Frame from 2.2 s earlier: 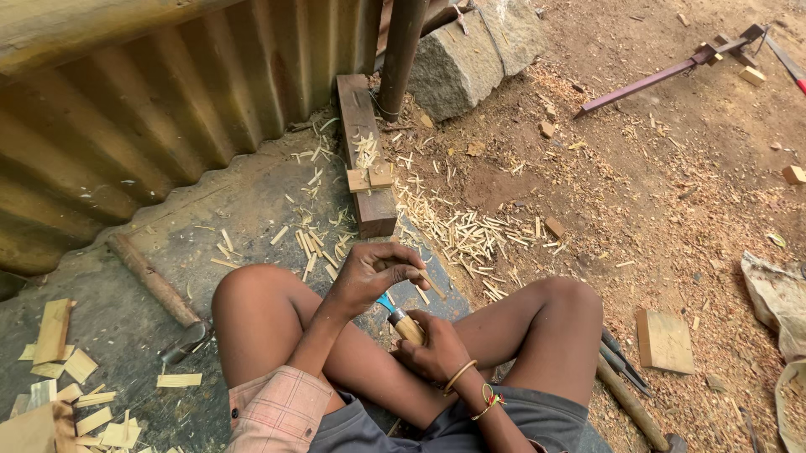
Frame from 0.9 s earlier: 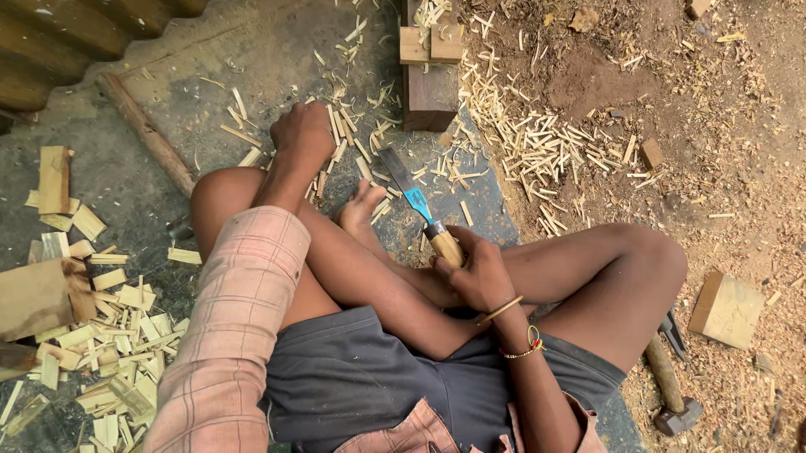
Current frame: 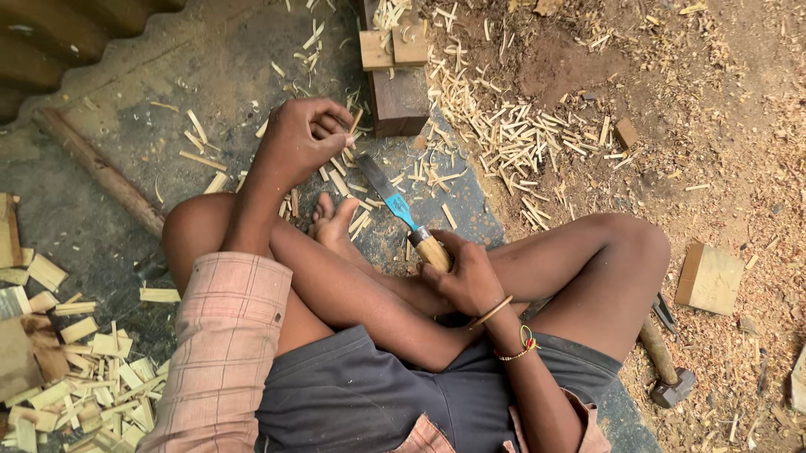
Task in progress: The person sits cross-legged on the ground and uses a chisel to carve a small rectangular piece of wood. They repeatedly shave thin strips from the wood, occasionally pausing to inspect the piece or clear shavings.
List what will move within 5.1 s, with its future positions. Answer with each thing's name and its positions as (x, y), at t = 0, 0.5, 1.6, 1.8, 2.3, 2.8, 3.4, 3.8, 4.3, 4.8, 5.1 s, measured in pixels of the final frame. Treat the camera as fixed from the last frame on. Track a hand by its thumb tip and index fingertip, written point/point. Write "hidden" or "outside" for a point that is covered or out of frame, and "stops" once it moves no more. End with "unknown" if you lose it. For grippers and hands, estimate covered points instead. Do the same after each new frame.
blue chisel with wooden handle: (399, 209) (406, 203) (442, 197) (448, 194) (457, 194) (460, 186) (457, 185) (456, 184) (454, 182) (442, 183) (446, 182)
thin wooden stick: (355, 122) (374, 134) (399, 95) (408, 108) (412, 125) (408, 119) (396, 98) (394, 97) (391, 94) (403, 99) (404, 102)
left hand: (346, 140)/(347, 125) (363, 140)/(370, 128) (392, 109)/(387, 106) (392, 113)/(393, 104) (388, 116)/(403, 109) (412, 131)/(401, 110) (392, 113)/(388, 110) (399, 116)/(389, 108) (388, 114)/(386, 113) stops
right hand: (427, 266)/(430, 234) (428, 262)/(433, 233) (448, 263)/(467, 228) (452, 262)/(469, 226) (455, 260)/(474, 226) (455, 252)/(477, 220) (455, 251)/(476, 221) (454, 250)/(479, 219) (455, 250)/(476, 215) (447, 250)/(466, 201) (448, 247)/(468, 201)

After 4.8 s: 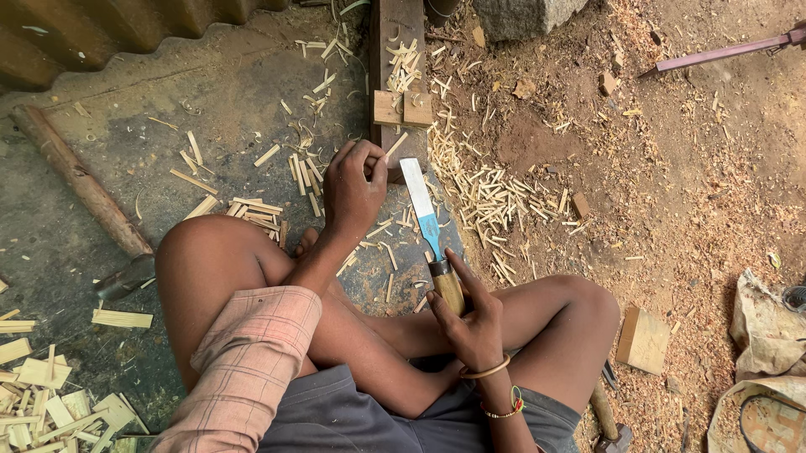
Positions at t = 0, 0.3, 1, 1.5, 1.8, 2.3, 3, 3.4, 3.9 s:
blue chisel with wooden handle: (429, 229) (432, 228) (431, 217) (432, 220) (433, 220) (434, 222) (432, 212) (437, 223) (425, 197)
left hand: (381, 158)/(378, 160) (385, 157)/(379, 157) (392, 169)/(395, 164) (409, 187)/(399, 168) (407, 172)/(398, 167) (397, 159)/(395, 157) stops
right hand: (430, 295)/(451, 249) (431, 292)/(452, 247) (428, 280)/(448, 236) (429, 282)/(449, 240) (431, 282)/(451, 241) (436, 286)/(454, 244) (430, 272)/(445, 231) (442, 287)/(453, 245) (425, 262)/(437, 221)

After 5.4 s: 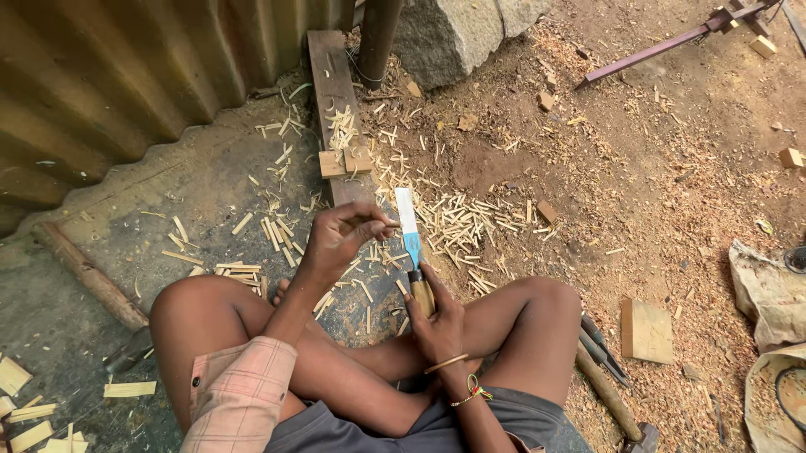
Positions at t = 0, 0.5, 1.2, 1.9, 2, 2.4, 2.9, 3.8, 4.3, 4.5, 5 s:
blue chisel with wooden handle: (412, 244) (403, 243) (409, 244) (385, 245) (386, 246) (385, 245) (389, 244) (390, 247) (393, 247) (391, 246) (375, 241)
thin wooden stick: hidden hidden hidden hidden hidden hidden (303, 220) (338, 194) (338, 190) (337, 191) (327, 183)
left hand: (380, 226)/(386, 223) (402, 226)/(399, 223) (289, 210)/(285, 212) (249, 252)/(243, 230) (253, 253)/(248, 231) (285, 253)/(271, 237) (300, 227)/(300, 213) (334, 198)/(335, 186) (330, 200)/(334, 188) (341, 206)/(331, 187) (322, 197)/(318, 195)
right hand: (409, 297)/(423, 263) (405, 297)/(414, 258) (411, 298)/(420, 258) (392, 297)/(400, 261) (390, 296)/(402, 259) (389, 295)/(401, 259) (391, 295)/(404, 259) (391, 298)/(403, 263) (395, 300)/(406, 264) (394, 299)/(404, 262) (383, 296)/(396, 256)

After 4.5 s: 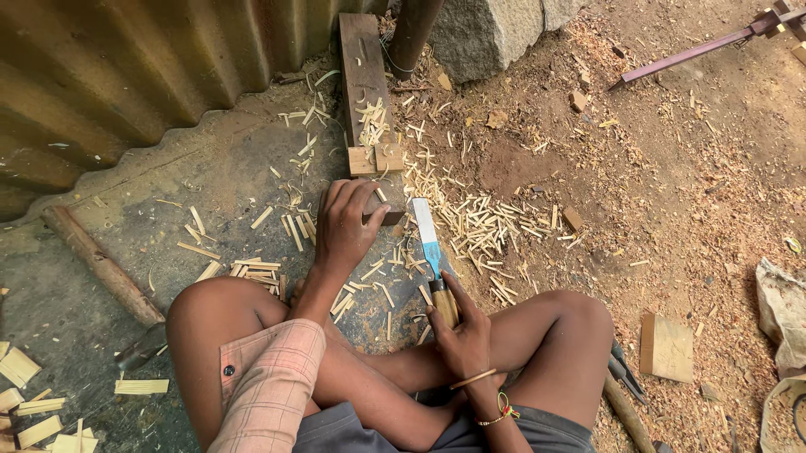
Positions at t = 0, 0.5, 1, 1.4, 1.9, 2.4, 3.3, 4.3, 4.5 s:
blue chisel with wooden handle: (431, 253) (419, 250) (403, 251) (401, 253) (402, 254) (404, 238) (411, 256) (412, 249) (412, 249)
left hand: (383, 208)/(373, 187) (362, 197)/(358, 194) (367, 198)/(359, 197) (369, 200)/(364, 200) (370, 199)/(365, 198) (364, 201)/(360, 191) (364, 197)/(364, 192) (376, 199)/(359, 203) (378, 200)/(357, 199)
right hand: (432, 309)/(444, 270) (425, 308)/(442, 267) (417, 307)/(426, 268) (416, 307)/(426, 271) (416, 310)/(427, 275) (413, 287)/(427, 255) (424, 308)/(435, 272) (425, 303)/(433, 266) (423, 303)/(432, 266)

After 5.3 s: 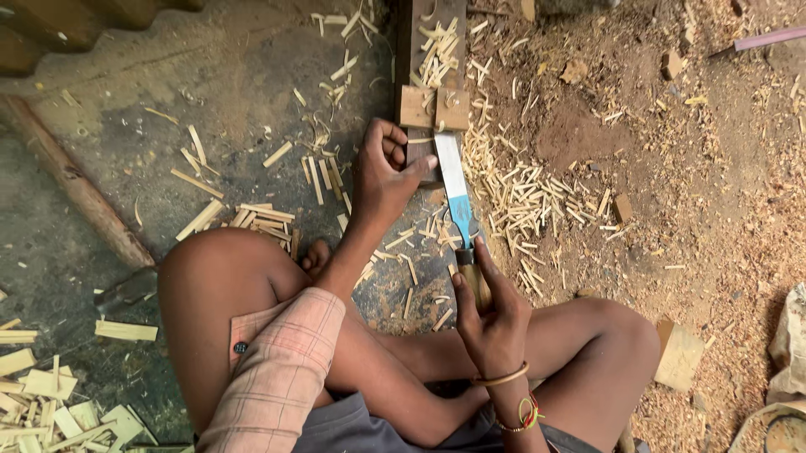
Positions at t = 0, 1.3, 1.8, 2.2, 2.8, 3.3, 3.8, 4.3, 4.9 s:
blue chisel with wooden handle: (461, 211) (476, 225) (460, 220) (459, 209) (504, 230) (520, 224) (547, 214) (500, 198) (506, 195)
left hand: (434, 158)/(404, 138) (433, 161)/(403, 139) (431, 161)/(403, 140) (433, 161)/(404, 144) (434, 158)/(405, 140) (430, 151)/(401, 135) (438, 159)/(409, 142) (445, 155)/(414, 140) (450, 160)/(416, 135)
right hand: (460, 276)/(482, 239) (489, 292)/(504, 248) (462, 283)/(482, 246) (461, 279)/(497, 233) (534, 307)/(501, 278) (546, 294)/(516, 279) (575, 289)/(569, 249) (545, 276)/(549, 222) (558, 264)/(554, 214)

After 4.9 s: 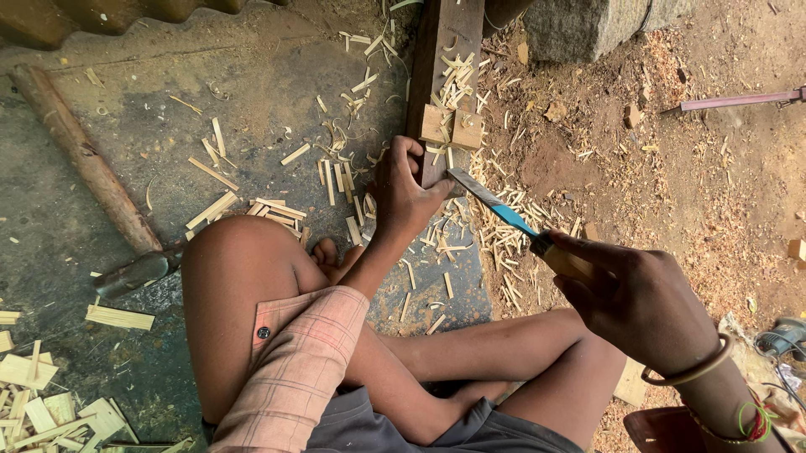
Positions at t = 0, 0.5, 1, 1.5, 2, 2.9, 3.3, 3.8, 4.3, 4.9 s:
blue chisel with wooden handle: (509, 216) (509, 214) (493, 227) (481, 216) (495, 250) (491, 253) (492, 229) (492, 213) (479, 225) (480, 223)
right hand: (554, 282)/(551, 237) (558, 279)/(550, 234) (527, 304)/(527, 257) (489, 287)/(502, 248) (494, 329)/(520, 293) (509, 335)/(523, 296) (526, 299)/(526, 258) (525, 272)/(518, 236) (498, 291)/(498, 253) (506, 298)/(502, 248)

